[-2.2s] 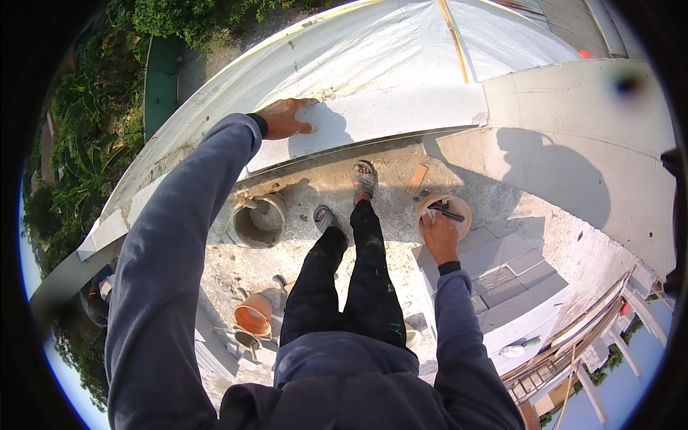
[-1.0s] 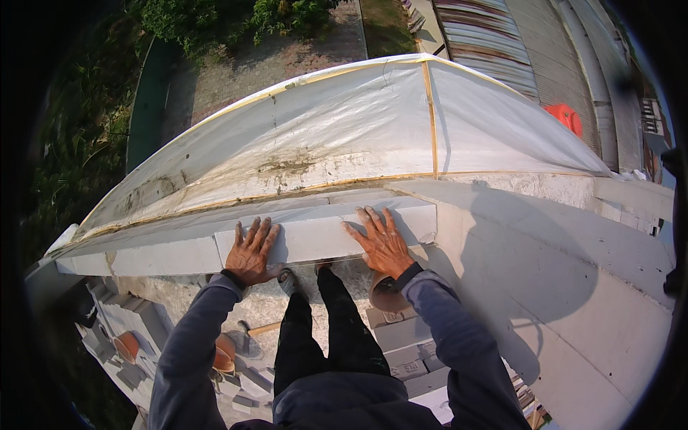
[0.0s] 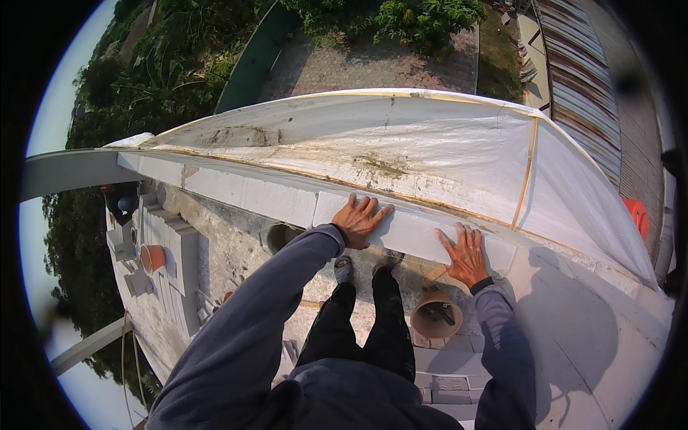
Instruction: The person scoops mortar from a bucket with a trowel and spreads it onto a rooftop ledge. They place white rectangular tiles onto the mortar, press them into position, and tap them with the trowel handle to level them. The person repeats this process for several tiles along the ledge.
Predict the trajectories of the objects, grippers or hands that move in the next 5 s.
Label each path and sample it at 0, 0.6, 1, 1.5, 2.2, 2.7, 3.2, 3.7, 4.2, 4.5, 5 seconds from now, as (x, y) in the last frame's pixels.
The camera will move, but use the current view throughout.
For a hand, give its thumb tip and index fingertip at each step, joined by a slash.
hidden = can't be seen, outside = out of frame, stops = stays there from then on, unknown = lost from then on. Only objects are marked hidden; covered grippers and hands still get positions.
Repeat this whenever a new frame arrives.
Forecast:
long white concrete block: (414, 234) (420, 219) (381, 216) (258, 386) (296, 341) (305, 303) (309, 274) (297, 277) (282, 278) stops
mortar bucket with green handle: (284, 239) (284, 239) (284, 239) (284, 239) (284, 239) (284, 239) (284, 239) (284, 239) (285, 245) (288, 242) (298, 240)
wooden-handled trowel: (293, 226) (293, 226) (293, 226) (293, 226) (293, 226) (293, 226) (293, 226) (293, 226) (298, 231) (305, 236) (313, 252)
left hand: (364, 244)/(387, 206) (360, 225)/(394, 180) (323, 218)/(370, 146) (209, 365)/(201, 333) (260, 360)/(248, 334) (291, 320)/(287, 297) (295, 292)/(294, 272) (299, 290)/(298, 271) (268, 249)/(274, 246) (275, 246)/(280, 246) (291, 241)/(290, 238)
right hand: (451, 264)/(435, 230) (464, 253)/(452, 211) (486, 251)/(469, 197) (313, 375)/(263, 358) (293, 352)/(278, 342) (336, 311)/(314, 299) (337, 278)/(320, 271) (331, 280)/(318, 269) (305, 230)/(306, 228) (316, 242)/(317, 241) (324, 263)/(327, 255)

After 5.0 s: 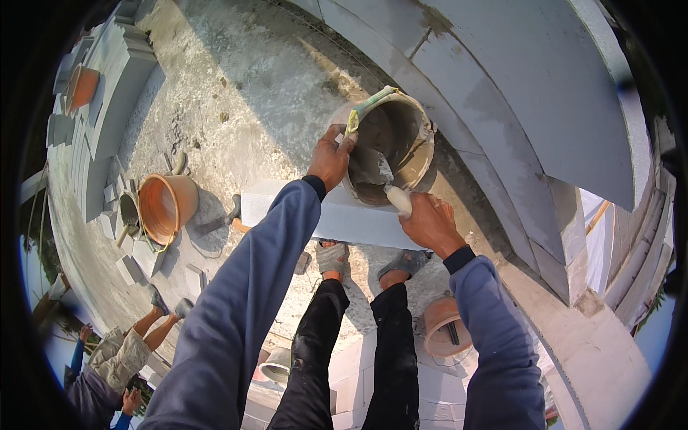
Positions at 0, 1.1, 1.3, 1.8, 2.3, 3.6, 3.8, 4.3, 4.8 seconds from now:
mortar bucket with green handle: (383, 146) (392, 144) (381, 142) (388, 136) (488, 212) (448, 244) (445, 240) (449, 244) (467, 255)
wooden-handled trowel: (386, 182) (409, 192) (403, 179) (403, 178) (482, 248) (540, 291) (546, 268) (543, 260) (530, 317)
left hand: (354, 137)/(348, 130) (385, 142)/(370, 138) (340, 127)/(335, 129) (341, 150)/(338, 139) (402, 211)/(404, 192) (363, 269)/(349, 248) (361, 266)/(348, 247) (360, 265)/(353, 243) (368, 268)/(362, 246)
right hand: (408, 217)/(415, 204) (418, 222)/(419, 219) (412, 221)/(417, 216) (411, 223)/(416, 217) (489, 308)/(488, 296) (513, 318)/(515, 314) (544, 286)/(527, 284) (536, 280)/(528, 284) (524, 337)/(514, 333)

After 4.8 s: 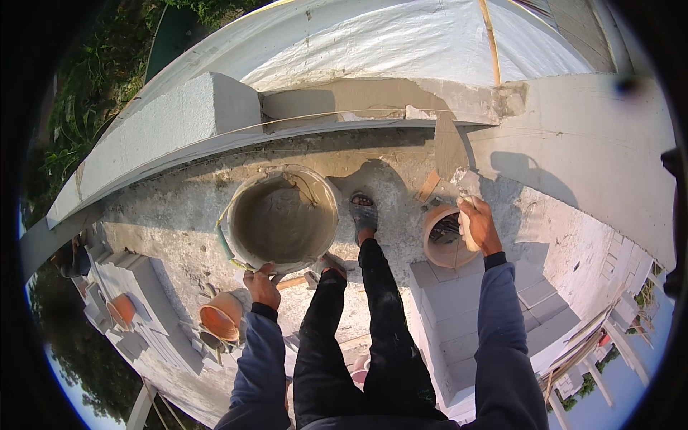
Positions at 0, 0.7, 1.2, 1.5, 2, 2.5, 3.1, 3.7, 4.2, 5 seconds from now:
mortar bucket with green handle: (282, 221) (293, 220) (299, 223) (335, 206) (366, 209) (344, 218) (342, 212) (352, 210) (350, 202) (384, 200)
wooden-handled trowel: (459, 177) (334, 240) (337, 237) (400, 208) (453, 140) (475, 166) (494, 149) (450, 168) (421, 205) (397, 228)
left hand: (270, 267)/(261, 259) (287, 256)/(279, 245) (282, 265)/(274, 253) (310, 261)/(301, 244) (338, 254)/(329, 240) (317, 258)/(309, 243) (315, 251)/(301, 238) (327, 248)/(320, 233) (328, 239)/(319, 225) (356, 226)/(349, 220)
right hand: (461, 202)/(458, 205) (357, 249)/(360, 241) (360, 257)/(361, 247) (424, 235)/(431, 227) (449, 155)/(461, 147) (463, 194)/(457, 190) (486, 162)/(485, 173) (458, 180)/(438, 189) (415, 222)/(416, 230) (403, 250)/(405, 246)

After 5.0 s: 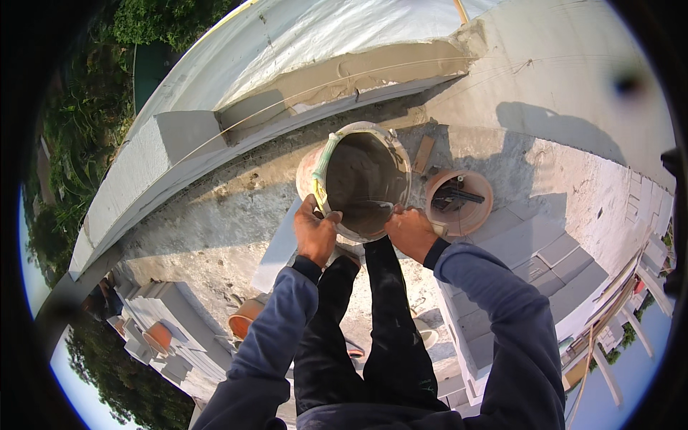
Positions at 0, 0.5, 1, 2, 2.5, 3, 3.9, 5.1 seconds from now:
mortar bucket with green handle: (359, 181) (374, 189) (408, 164) (394, 160) (376, 181) (373, 187) (403, 160) (317, 203)
wooden-handled trowel: (385, 206) (403, 206) (472, 145) (445, 176) (409, 200) (402, 209) (495, 101) (367, 180)
left hand: (336, 214)/(328, 209) (342, 225)/(339, 206) (375, 206)/(372, 189) (375, 193)/(368, 186) (353, 205)/(346, 196) (342, 217)/(336, 208) (378, 193)/(373, 182) (303, 238)/(296, 223)
right hand: (395, 228)/(398, 223) (416, 233)/(425, 221) (472, 165)/(471, 160) (456, 198)/(461, 188) (419, 206)/(418, 197) (412, 225)/(418, 208) (479, 113)/(477, 120) (394, 210)/(393, 198)

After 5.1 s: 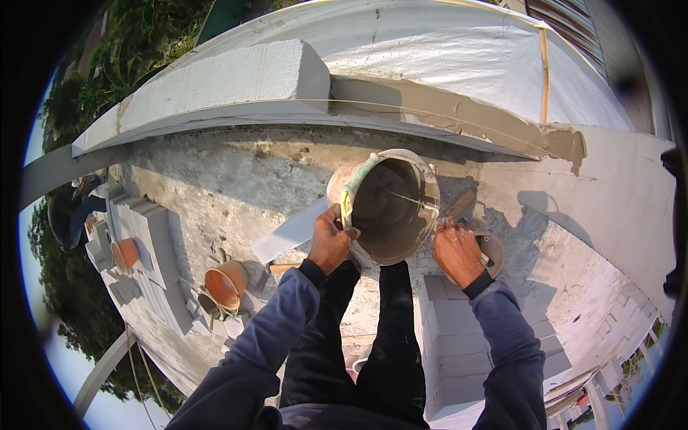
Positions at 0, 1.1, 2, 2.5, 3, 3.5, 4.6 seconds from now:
mortar bucket with green handle: (385, 206) (301, 212) (291, 241) (298, 224) (326, 216) (313, 217) (315, 235)
wooden-handled trowel: (428, 206) (357, 209) (342, 158) (355, 211) (347, 245) (358, 216) (315, 171)
left hand: (357, 231)/(356, 215) (265, 249)/(262, 234) (269, 271)/(265, 261) (271, 254)/(268, 241) (296, 234)/(293, 227) (279, 250)/(275, 234) (277, 264)/(275, 252)
right hand: (439, 241)/(442, 231) (348, 248)/(350, 240) (327, 197)/(320, 190) (351, 239)/(356, 241) (348, 271)/(354, 270) (357, 243)/(356, 249) (294, 202)/(314, 192)

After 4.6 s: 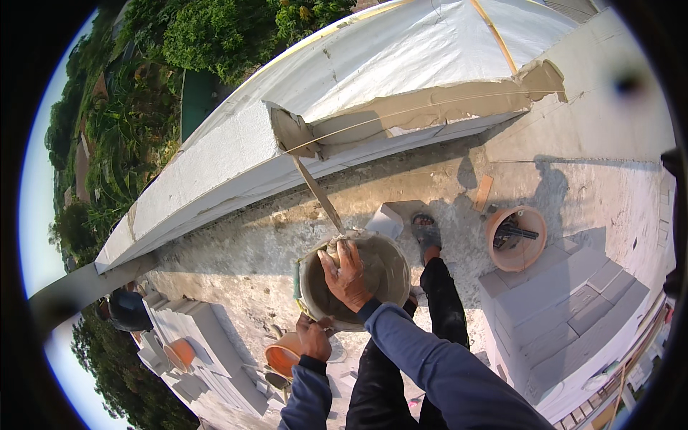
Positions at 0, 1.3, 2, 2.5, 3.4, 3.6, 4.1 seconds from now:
long white concrete block: (385, 223) (385, 223) (385, 223) (385, 223) (385, 223) (385, 223) (356, 269)
mortar bucket with green handle: (356, 279) (346, 285) (346, 271) (334, 257) (279, 267) stops
wooden-handled trowel: (334, 220) (339, 168) (316, 165) (371, 281) (274, 251) stops
left hand: (328, 319)/(322, 309) (326, 326)/(318, 315) (329, 313)/(319, 311) (318, 309)/(314, 302) (291, 294)/(298, 290) (321, 296)/(310, 295) (358, 282)/(337, 266)
right hand: (322, 254)/(336, 237) (331, 189)/(342, 171) (314, 174)/(322, 159) (353, 282)/(365, 280) (430, 257)/(430, 238) (423, 269)/(420, 253) (390, 256)/(356, 249)

